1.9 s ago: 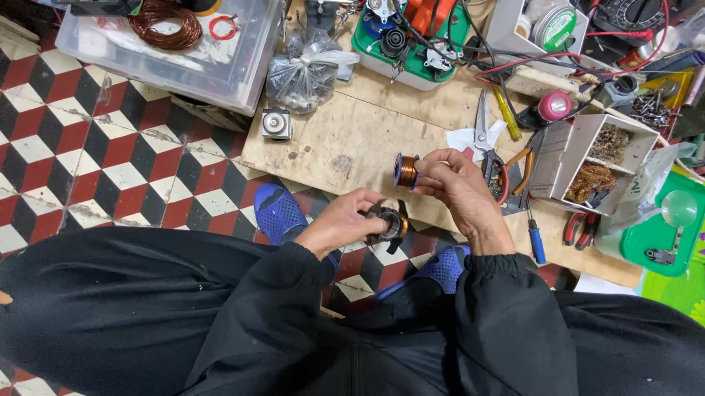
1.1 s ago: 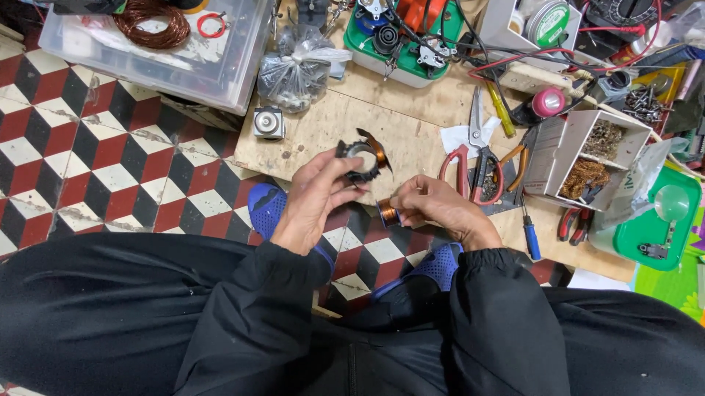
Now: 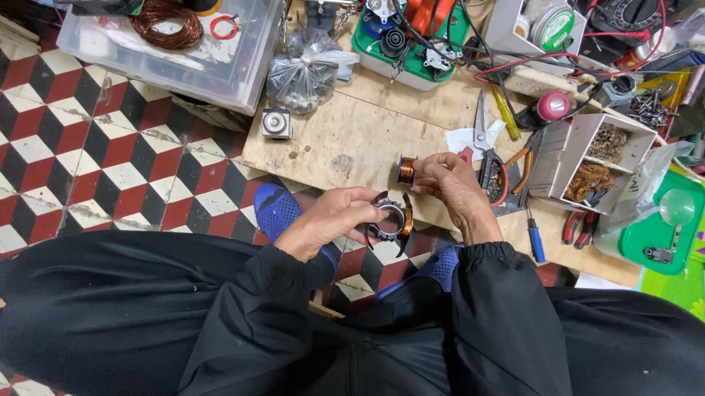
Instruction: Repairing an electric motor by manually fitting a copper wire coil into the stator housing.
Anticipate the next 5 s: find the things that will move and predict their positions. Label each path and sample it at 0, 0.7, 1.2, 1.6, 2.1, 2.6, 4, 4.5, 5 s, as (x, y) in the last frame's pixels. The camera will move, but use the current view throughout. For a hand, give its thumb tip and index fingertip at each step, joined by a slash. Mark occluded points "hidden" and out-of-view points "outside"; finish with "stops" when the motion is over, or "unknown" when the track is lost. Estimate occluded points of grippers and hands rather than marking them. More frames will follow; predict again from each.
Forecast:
black motor stator with copper winding: (387, 221) (390, 226) (373, 171) (367, 164) (371, 166) (371, 166) (371, 168) (378, 169) (389, 204)
blue spool of copper wire: (408, 171) (409, 158) (409, 186) (405, 203) (394, 217) (384, 221) (376, 214) (382, 210) (402, 193)
left hand: (380, 216)/(385, 203) (385, 228)/(383, 205) (368, 169)/(353, 157) (362, 163)/(351, 154) (388, 213)/(372, 192) (384, 223)/(375, 207) (363, 167)/(343, 155) (366, 169)/(362, 159) (377, 205)/(376, 183)
right hand: (420, 169)/(423, 164) (419, 155)/(429, 152) (424, 181)/(430, 161) (419, 206)/(423, 183) (406, 214)/(410, 201) (396, 206)/(397, 215) (381, 217)/(384, 204) (387, 210)/(390, 203) (409, 187)/(411, 182)

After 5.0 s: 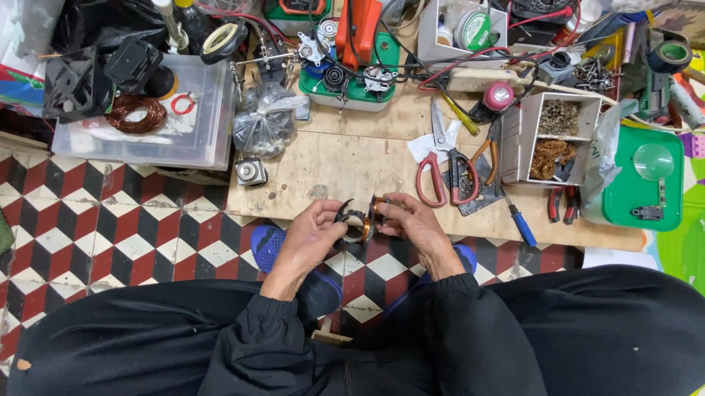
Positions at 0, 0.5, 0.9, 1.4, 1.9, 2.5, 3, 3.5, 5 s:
black motor stator with copper winding: (354, 227) (360, 233) (354, 234) (334, 204) (325, 193) (339, 212) (356, 239) (349, 232) (350, 231)
blue spool of copper wire: (374, 211) (374, 201) (372, 193) (360, 225) (354, 231) (367, 215) (372, 201) (365, 199) (371, 205)
left hand: (348, 229)/(345, 208) (362, 242)/(352, 219) (357, 236)/(343, 223) (335, 203)/(318, 199) (324, 192)/(309, 194) (329, 201)/(337, 203) (350, 236)/(349, 225) (346, 225)/(333, 222) (341, 225)/(345, 218)
right hand: (377, 205)/(383, 198) (380, 196)/(384, 191) (378, 192)/(382, 179) (364, 213)/(359, 206) (360, 220)/(356, 219) (369, 203)/(370, 204) (376, 191)/(378, 190) (371, 192)/(371, 182) (374, 196)/(381, 187)

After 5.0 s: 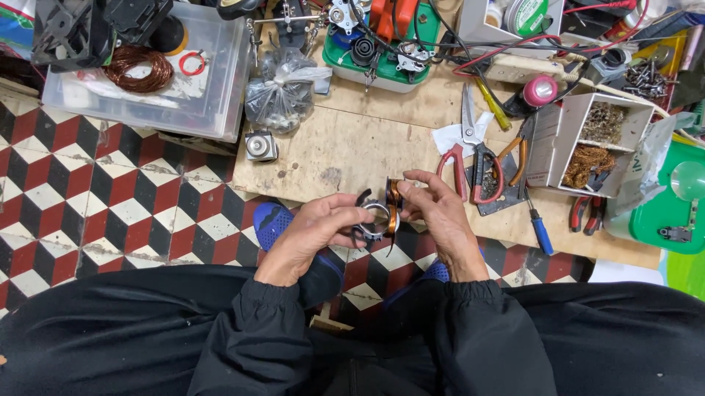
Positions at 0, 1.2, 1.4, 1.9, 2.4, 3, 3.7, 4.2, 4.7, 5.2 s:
black motor stator with copper winding: (374, 221) (351, 186) (348, 178) (354, 176) (356, 183) (371, 224) (374, 224) (374, 221) (373, 219) (373, 225)
blue spool of copper wire: (394, 194) (382, 204) (375, 213) (378, 210) (378, 207) (392, 184) (395, 180) (390, 183) (390, 180) (398, 170)
left hand: (364, 213)/(366, 204) (348, 183)/(327, 184) (340, 177)/(324, 178) (339, 175)/(341, 176) (341, 179)/(345, 180) (359, 220)/(360, 206) (363, 222)/(361, 204) (366, 232)/(365, 198) (367, 234)/(366, 198) (368, 223)/(358, 204)
right hand: (400, 185)/(406, 175) (393, 202)/(393, 181) (384, 211)/(382, 196) (382, 203)/(384, 195) (381, 202)/(383, 192) (393, 184)/(403, 166) (397, 182)/(405, 160) (393, 188)/(404, 166) (395, 187)/(405, 161) (402, 180)/(414, 149)

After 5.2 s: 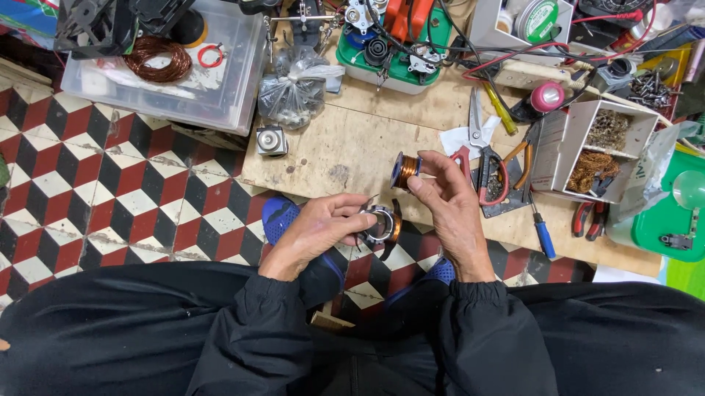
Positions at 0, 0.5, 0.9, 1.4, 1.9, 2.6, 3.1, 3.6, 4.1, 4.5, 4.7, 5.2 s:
black motor stator with copper winding: (379, 225) (357, 185) (348, 168) (358, 182) (369, 220) (338, 218) (322, 181) (333, 199) (346, 227) (352, 229) stops
blue spool of copper wire: (407, 172) (392, 203) (379, 213) (382, 206) (381, 178) (365, 196) (351, 228) (366, 206) (364, 191) stops
left hand: (375, 222)/(365, 204) (352, 181)/(335, 180) (336, 165)/(330, 167) (344, 178)/(347, 176) (358, 219)/(356, 201) (328, 214)/(319, 207) (305, 177)/(310, 180) (315, 188)/(329, 188) (330, 224)/(333, 210) (337, 229)/(339, 208) (340, 232)/(340, 206) (338, 235)/(338, 208)
right hand: (410, 181)/(422, 151) (404, 201)/(402, 175) (388, 213)/(386, 191) (387, 207)/(388, 189) (387, 176)/(390, 159) (372, 201)/(379, 171) (355, 229)/(356, 206) (371, 200)/(371, 186) (362, 190)/(369, 173) (366, 195)/(372, 174) stops

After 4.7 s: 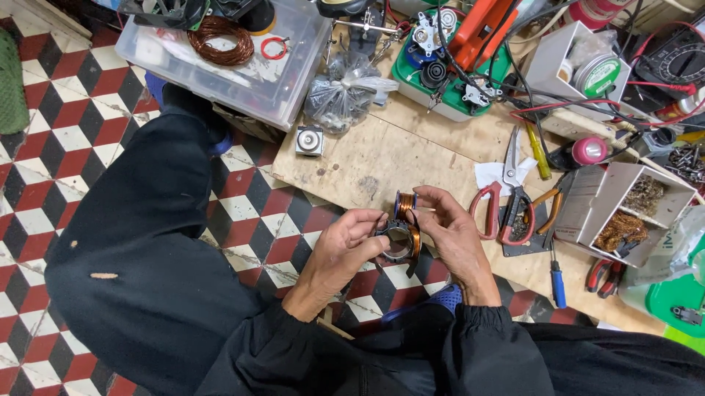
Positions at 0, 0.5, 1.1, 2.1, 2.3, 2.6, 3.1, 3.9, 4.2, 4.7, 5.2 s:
black motor stator with copper winding: (398, 241) (395, 243) (398, 242) (399, 247) (393, 250) (380, 238) (370, 197) (391, 232) (398, 250) (391, 248) (385, 214)
blue spool of copper wire: (405, 207) (410, 203) (410, 204) (410, 200) (412, 199) (419, 199) (400, 231) (407, 214) (412, 208) (417, 205) (415, 212)
left hand: (387, 242)/(385, 216) (384, 244)/(382, 217) (386, 243)/(384, 216) (391, 243)/(389, 222) (387, 242)/(384, 227) (374, 231)/(360, 222) (364, 197)/(350, 192) (379, 222)/(383, 210) (387, 242)/(387, 223) (383, 240)/(379, 226) (384, 214)/(363, 204)
right hand: (413, 216)/(417, 189) (415, 212)/(422, 188) (414, 210)/(422, 188) (418, 209)/(426, 183) (420, 208)/(429, 181) (429, 209)/(438, 179) (410, 230)/(408, 209) (416, 211)/(417, 196) (420, 209)/(422, 192) (428, 207)/(432, 187) (433, 207)/(429, 193)

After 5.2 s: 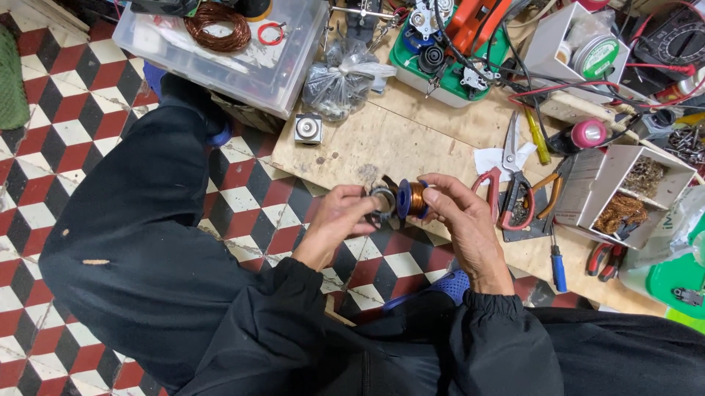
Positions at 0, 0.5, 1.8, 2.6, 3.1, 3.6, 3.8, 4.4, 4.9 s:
black motor stator with copper winding: (382, 202) (377, 177) (396, 215) (381, 182) (376, 167) (385, 191) (392, 215) (394, 225) (372, 183)
blue spool of copper wire: (412, 199) (398, 214) (413, 176) (405, 197) (394, 209) (407, 195) (412, 185) (415, 177) (397, 205)
left hand: (381, 201)/(361, 193) (371, 176)/(356, 174) (390, 207)/(384, 192) (379, 178)/(358, 174) (368, 165)/(359, 163) (377, 187)/(370, 179) (381, 209)/(374, 195) (391, 225)/(376, 208) (367, 179)/(350, 177)
right hand: (430, 193)/(426, 179) (404, 209)/(404, 194) (420, 176)/(425, 160) (415, 195)/(419, 174) (398, 208)/(402, 193) (409, 190)/(416, 179) (418, 184)/(426, 170) (420, 184)/(430, 160) (405, 204)/(404, 182)

